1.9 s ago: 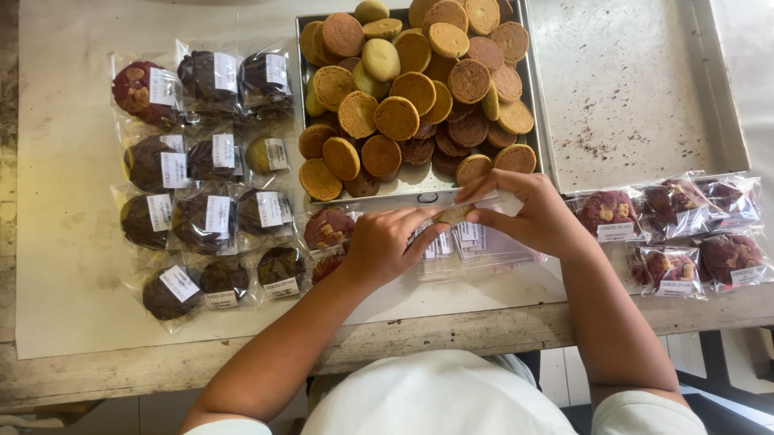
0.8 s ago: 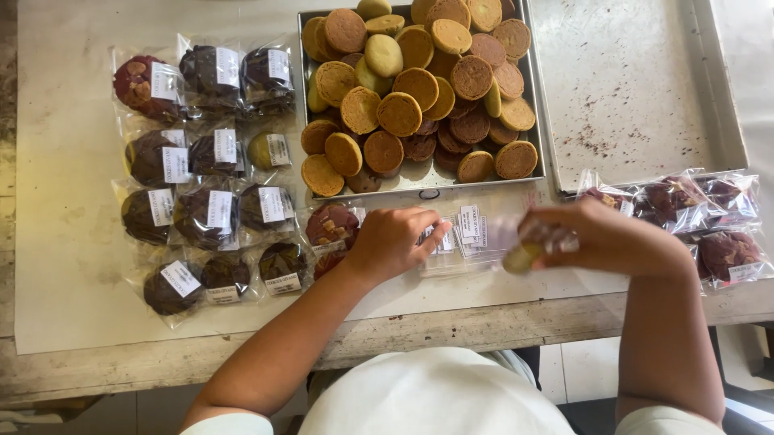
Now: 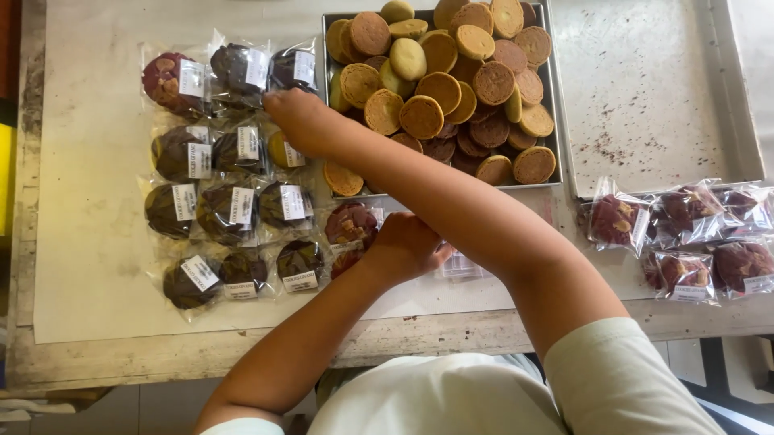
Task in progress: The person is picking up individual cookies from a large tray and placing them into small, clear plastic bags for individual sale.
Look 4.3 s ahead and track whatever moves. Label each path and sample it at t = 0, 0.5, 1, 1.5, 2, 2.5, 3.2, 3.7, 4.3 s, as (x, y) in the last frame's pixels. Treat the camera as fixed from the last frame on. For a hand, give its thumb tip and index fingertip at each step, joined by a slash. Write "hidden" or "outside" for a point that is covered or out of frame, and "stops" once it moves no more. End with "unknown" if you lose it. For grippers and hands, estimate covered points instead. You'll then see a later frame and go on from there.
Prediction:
left hand: (450, 243)/(440, 242) (448, 242)/(437, 239) (453, 229)/(451, 210) (454, 225)/(453, 213) (449, 225)/(449, 211) (453, 221)/(452, 209) (462, 230)/(456, 210) (457, 229)/(454, 210) (463, 225)/(467, 216)
right hand: (286, 136)/(273, 111) (287, 134)/(278, 122) (509, 217)/(496, 204) (503, 227)/(495, 201) (498, 218)/(492, 205) (501, 215)/(498, 210) (496, 219)/(493, 197) (496, 218)/(494, 202) (469, 214)/(474, 180)

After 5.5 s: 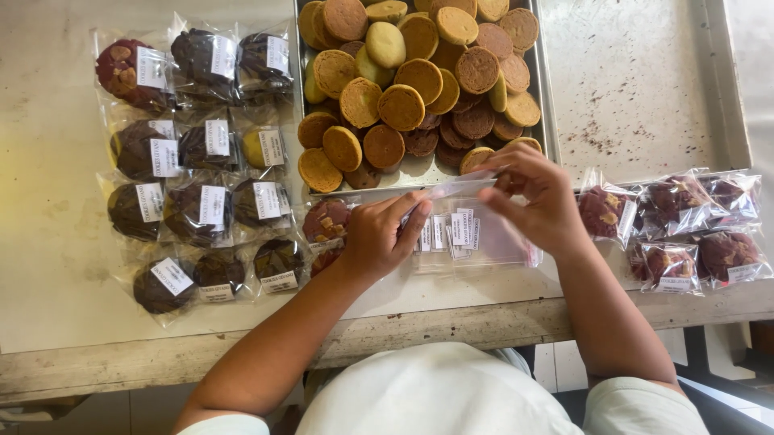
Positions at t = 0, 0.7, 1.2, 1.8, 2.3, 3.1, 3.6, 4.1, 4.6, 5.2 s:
left hand: (427, 206)/(433, 200) (430, 215)/(442, 197) (422, 211)/(446, 191) (419, 211)/(443, 183) (421, 201)/(439, 171) (434, 205)/(441, 166) (425, 206)/(431, 162) (427, 203)/(419, 210) (442, 210)/(444, 169) (442, 210)/(452, 171)
right hand: (479, 195)/(480, 168) (510, 179)/(486, 197) (491, 186)/(485, 172) (489, 194)/(486, 173) (483, 209)/(481, 186) (479, 215)/(465, 206) (500, 201)/(458, 191) (485, 206)/(452, 193) (486, 209)/(442, 192) (490, 211)/(445, 198)

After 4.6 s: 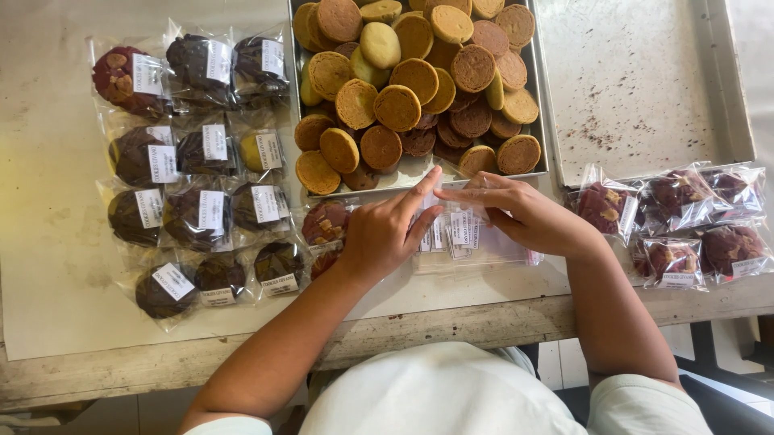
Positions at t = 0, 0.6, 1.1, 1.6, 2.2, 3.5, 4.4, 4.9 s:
round golden cookie: (519, 155) (519, 155) (519, 155) (519, 155) (553, 141) (486, 182) (480, 192) (468, 202)
left hand: (440, 210)/(440, 169) (439, 211)/(449, 171) (432, 208)/(445, 179) (431, 204)/(438, 177) (430, 201)/(435, 174) (427, 204)/(420, 176) (423, 209)/(405, 239) (432, 214)/(415, 241)
right hand: (484, 208)/(440, 192) (488, 210)/(442, 199) (513, 191)/(486, 187) (519, 164)/(533, 144) (559, 152)/(567, 133) (488, 187)/(487, 165) (489, 189)/(480, 175) (479, 202)/(473, 182)

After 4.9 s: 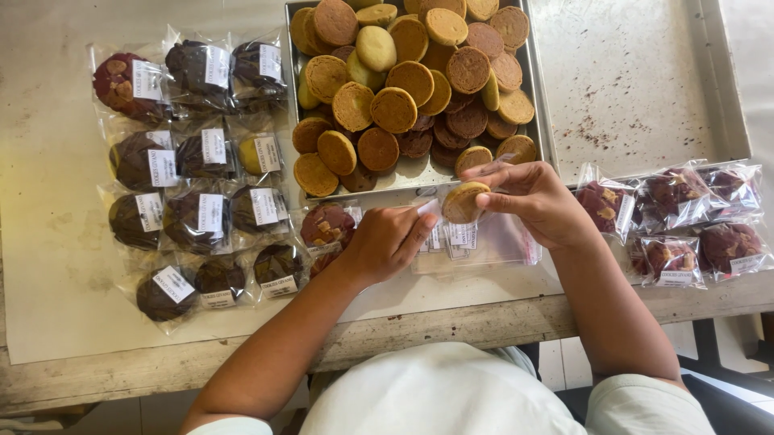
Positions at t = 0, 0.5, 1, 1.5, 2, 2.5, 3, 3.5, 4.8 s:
round golden cookie: (464, 202) (453, 206) (444, 211) (432, 224) (427, 220) (427, 222) (427, 223) (428, 222) (457, 224)
clear plastic bag with label: (455, 202) (450, 205) (444, 208) (436, 219) (439, 215) (440, 216) (440, 218) (442, 215) (462, 225)
left hand: (430, 215)/(414, 242) (428, 214)/(412, 245) (432, 220)/(419, 251) (440, 226)/(421, 248) (435, 223)/(419, 247) (431, 225)/(418, 243) (433, 227)/(420, 244) (431, 228)/(418, 245) (447, 239)/(433, 247)
right hand: (476, 202)/(470, 182) (464, 206)/(461, 190) (453, 208)/(449, 190) (459, 213)/(439, 207) (472, 225)/(469, 223) (470, 234)/(471, 230) (470, 233)/(471, 210) (558, 129)/(538, 155) (470, 210)/(469, 216)

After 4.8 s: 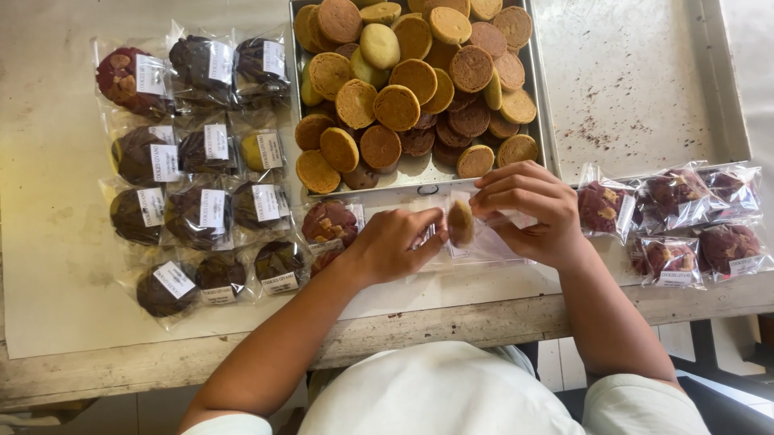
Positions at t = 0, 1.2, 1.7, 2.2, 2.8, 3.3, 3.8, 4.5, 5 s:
round golden cookie: (460, 222) (440, 213) (447, 198) (447, 200) (452, 207) (455, 212) (453, 210) (451, 218) (451, 218)
clear plastic bag with label: (464, 224) (443, 197) (449, 190) (450, 198) (453, 204) (453, 206) (453, 206) (451, 218) (453, 218)
left hand: (449, 238)/(435, 246) (420, 208)/(413, 235) (429, 203)/(429, 197) (433, 211)/(430, 209) (440, 220)/(435, 224) (430, 214)/(416, 247) (429, 216)/(419, 249) (460, 248)/(439, 214) (453, 234)/(430, 237)
right hand: (473, 209)/(472, 214) (460, 185)/(463, 190) (477, 181)/(479, 176) (472, 174)/(472, 170) (484, 179)/(481, 174) (484, 182)/(481, 171) (464, 192)/(467, 177) (450, 226)/(445, 207) (451, 229)/(452, 194)

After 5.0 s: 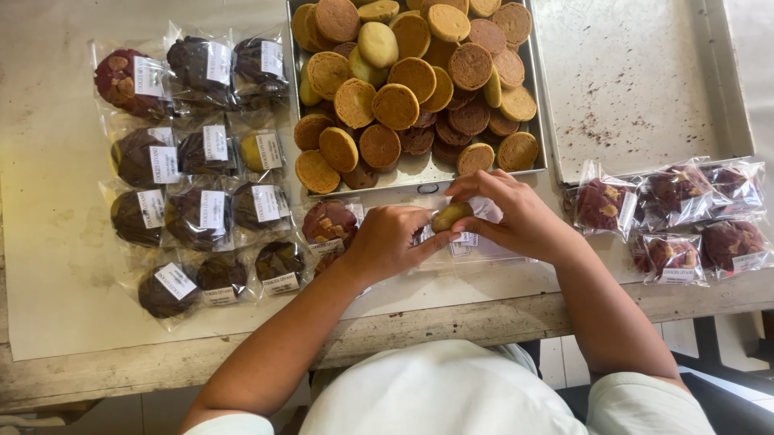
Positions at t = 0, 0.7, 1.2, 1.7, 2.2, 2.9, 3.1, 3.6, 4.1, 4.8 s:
round golden cookie: (451, 217) (439, 193) (443, 177) (254, 127) (252, 148) stops
clear plastic bag with label: (453, 217) (449, 189) (450, 172) (254, 122) (251, 146) (254, 141) stops
clear plastic bag with label: hidden hidden (472, 237) (472, 237) (472, 237) (472, 237) (472, 237) (472, 237) (468, 223) (464, 221)
left hand: (454, 233)/(431, 236) (444, 214)/(411, 240) (445, 218)/(421, 236) (443, 224)/(424, 237) (437, 234)/(422, 237) (440, 221)/(421, 228) (439, 223)/(423, 228) (443, 222)/(432, 208) (438, 216)/(433, 211) (436, 217)/(435, 214)
right hand: (452, 228)/(452, 193) (450, 205)/(451, 188) (461, 187)/(455, 167) (255, 134)/(233, 80) (261, 127)/(229, 101) (471, 208)/(471, 197) (480, 223)/(472, 190) (477, 197)/(477, 196) (465, 193)/(465, 185) (490, 171)/(482, 172)

